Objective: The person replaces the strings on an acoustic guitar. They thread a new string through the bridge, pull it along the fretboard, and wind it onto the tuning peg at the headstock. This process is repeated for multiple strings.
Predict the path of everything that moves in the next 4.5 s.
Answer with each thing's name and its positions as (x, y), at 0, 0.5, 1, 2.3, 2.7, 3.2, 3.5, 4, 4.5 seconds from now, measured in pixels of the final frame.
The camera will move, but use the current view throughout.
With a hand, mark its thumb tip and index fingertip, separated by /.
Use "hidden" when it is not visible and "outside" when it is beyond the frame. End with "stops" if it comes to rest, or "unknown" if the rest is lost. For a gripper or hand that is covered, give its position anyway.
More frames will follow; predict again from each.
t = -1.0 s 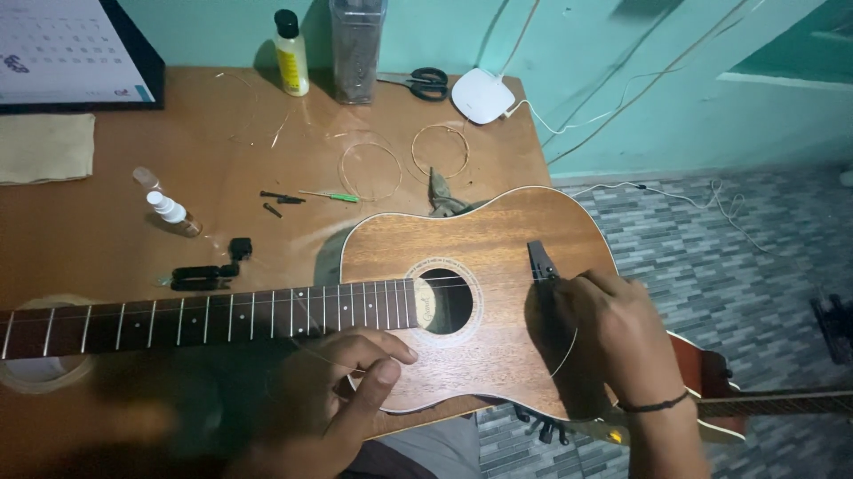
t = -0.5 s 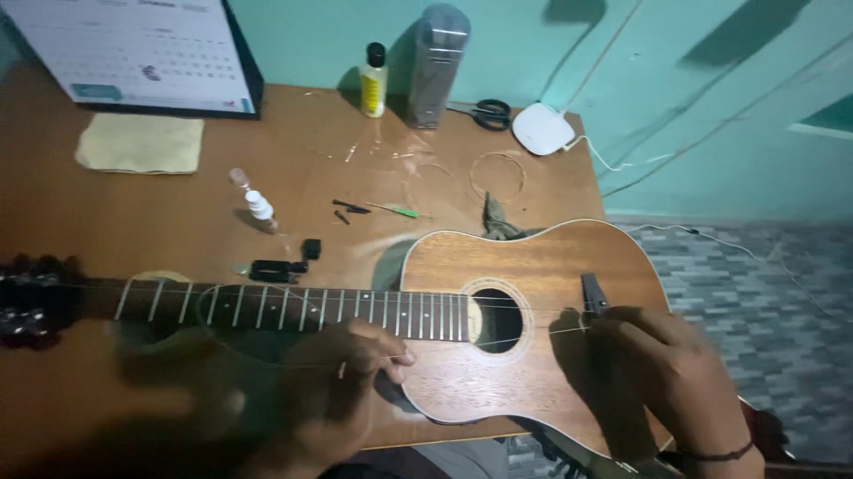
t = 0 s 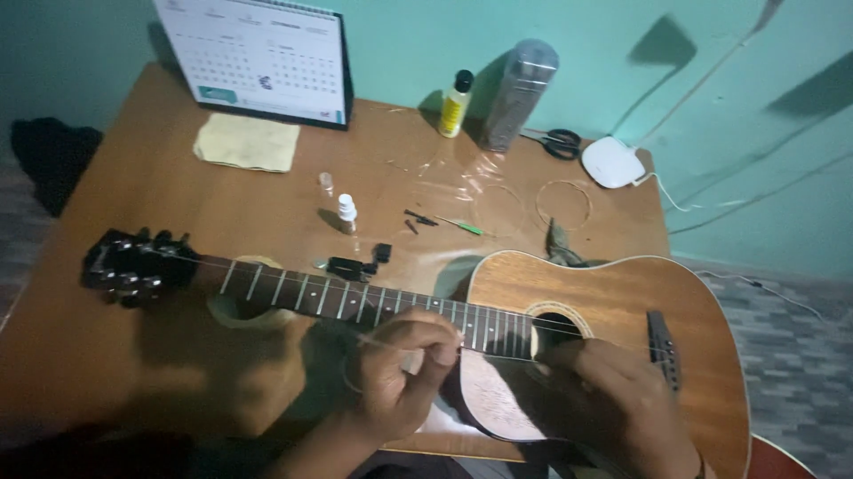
thin bronze guitar string: (393, 347) (484, 344) (484, 295) (442, 337) (412, 330) (409, 316) (410, 317) (432, 327) (432, 319)
black bridge pin: (412, 226) (412, 226) (412, 226) (691, 307) (686, 359) (679, 353) (675, 350) stops
left hand: (451, 351)/(460, 347) (483, 351)/(483, 340) (476, 346)/(477, 339) (478, 343)/(477, 342) (458, 351)/(456, 343) (461, 343)/(460, 345) (466, 344)/(462, 344) (480, 358)/(477, 344) (480, 353)/(479, 342)
right hand: (554, 379)/(548, 370) (480, 354)/(486, 356) (444, 224)/(446, 218) (697, 315)/(709, 316) (695, 370)/(705, 372) (680, 370)/(683, 365) (685, 359)/(680, 362) (683, 360)/(693, 381) (683, 356)/(697, 361)

